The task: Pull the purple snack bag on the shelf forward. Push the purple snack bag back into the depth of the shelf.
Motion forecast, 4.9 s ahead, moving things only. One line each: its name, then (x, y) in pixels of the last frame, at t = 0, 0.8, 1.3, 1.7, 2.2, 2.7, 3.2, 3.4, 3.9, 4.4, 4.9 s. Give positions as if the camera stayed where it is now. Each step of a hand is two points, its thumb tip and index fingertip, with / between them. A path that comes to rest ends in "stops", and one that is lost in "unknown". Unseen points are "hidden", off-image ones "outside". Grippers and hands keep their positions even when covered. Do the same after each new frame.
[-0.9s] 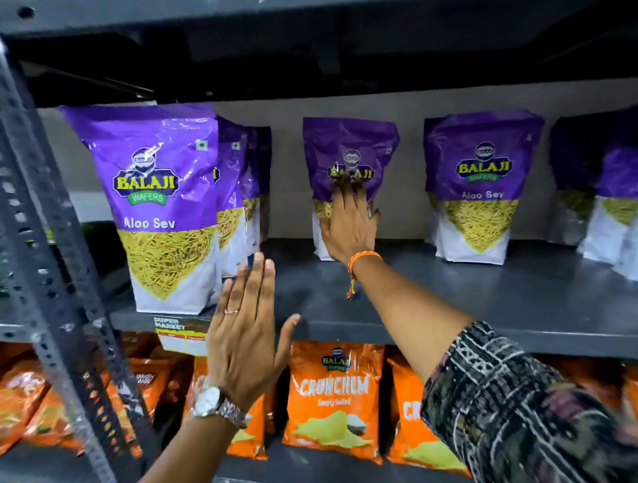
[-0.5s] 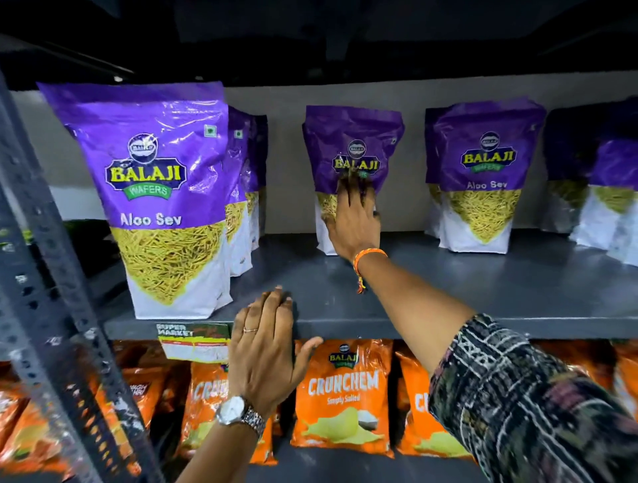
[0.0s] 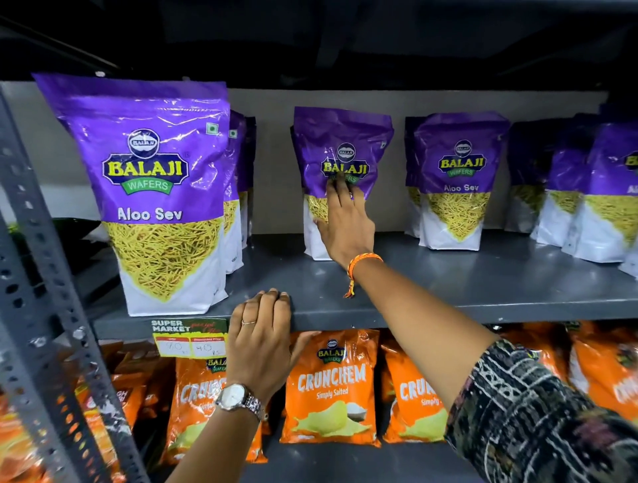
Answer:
purple Balaji Aloo Sev snack bag: (342, 182) (356, 197) (366, 203) (358, 200) stops
purple Balaji Aloo Sev snack bag: (459, 181) (459, 181) (459, 181) (459, 181) (459, 181) (459, 181) (459, 181) (459, 181) (460, 179) (471, 181) (502, 188)
left hand: (311, 322)/(275, 302) (313, 318)/(276, 310) (307, 323)/(277, 308) (309, 323)/(279, 308) (310, 322)/(278, 309) (315, 326)/(282, 303) (433, 307)/(405, 267) (452, 310)/(425, 267) (450, 317)/(413, 293) (453, 318)/(412, 294) (456, 319)/(413, 297)
right hand: (317, 221)/(333, 184) (332, 247)/(353, 194) (340, 263)/(365, 211) (325, 259)/(353, 208) (318, 260)/(349, 207) (369, 216)/(391, 184) (476, 193)/(484, 168) (472, 208)/(479, 180) (438, 214)/(454, 184) (450, 219)/(465, 184) (479, 230)/(496, 187)

